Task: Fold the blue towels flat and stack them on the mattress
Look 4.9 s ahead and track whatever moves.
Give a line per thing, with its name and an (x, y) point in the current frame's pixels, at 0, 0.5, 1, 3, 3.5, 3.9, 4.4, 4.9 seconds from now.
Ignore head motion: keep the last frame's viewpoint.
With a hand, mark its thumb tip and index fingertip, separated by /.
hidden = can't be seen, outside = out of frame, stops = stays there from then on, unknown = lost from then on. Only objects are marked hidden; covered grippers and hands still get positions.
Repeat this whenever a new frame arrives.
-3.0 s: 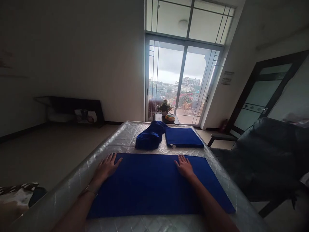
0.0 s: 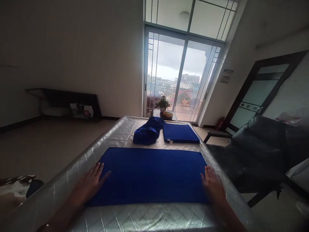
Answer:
right hand: (201, 176)/(204, 168) (156, 175)/(159, 165) (199, 173)/(203, 166) (156, 158)/(159, 152) (181, 156)/(183, 151) (192, 157)/(195, 152) unknown

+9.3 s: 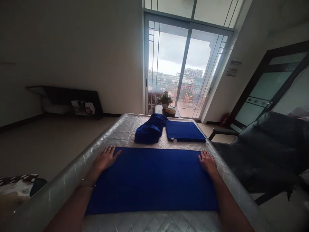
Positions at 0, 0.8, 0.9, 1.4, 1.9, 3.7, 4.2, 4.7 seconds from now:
left hand: (120, 153)/(114, 147) (120, 152)/(114, 146) (120, 153)/(114, 147) (118, 152)/(112, 146) (163, 162)/(160, 152) unknown
right hand: (199, 156)/(202, 151) (171, 156)/(174, 150) (185, 156)/(188, 150) (196, 156)/(200, 151) (197, 156)/(200, 151) (166, 165)/(169, 155) (171, 169)/(176, 159) (200, 166)/(205, 160)

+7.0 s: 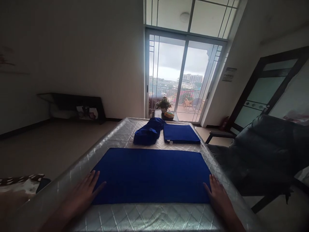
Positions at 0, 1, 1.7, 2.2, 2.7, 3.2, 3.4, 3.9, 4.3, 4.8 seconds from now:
right hand: (205, 186)/(211, 176) (205, 185)/(210, 176) (159, 172)/(163, 163) (172, 167)/(177, 159) (194, 165)/(199, 159) (195, 165)/(199, 159) (194, 165)/(199, 159) (195, 166)/(199, 160) (161, 159)/(163, 152) (176, 156)/(179, 151)

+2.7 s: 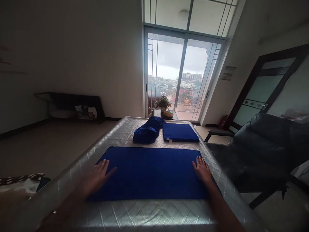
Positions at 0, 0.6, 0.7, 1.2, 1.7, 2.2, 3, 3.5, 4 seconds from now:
left hand: (109, 173)/(105, 163) (154, 163)/(151, 154) (144, 160)/(140, 152) (116, 154)/(110, 150) (118, 154)/(110, 150) (117, 154)/(111, 150) (137, 151)/(132, 146) (153, 154)/(148, 147) (120, 151)/(114, 146)
right hand: (193, 163)/(198, 157) (193, 163)/(198, 157) (193, 163)/(198, 157) (194, 163)/(198, 157) (161, 157)/(163, 151) (175, 155)/(178, 149) unknown

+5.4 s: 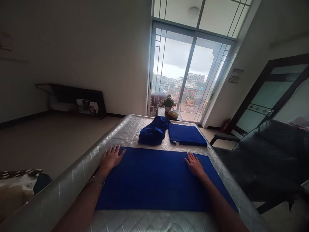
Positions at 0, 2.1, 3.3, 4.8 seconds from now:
right hand: (185, 160)/(188, 153) (199, 159)/(199, 154) stops

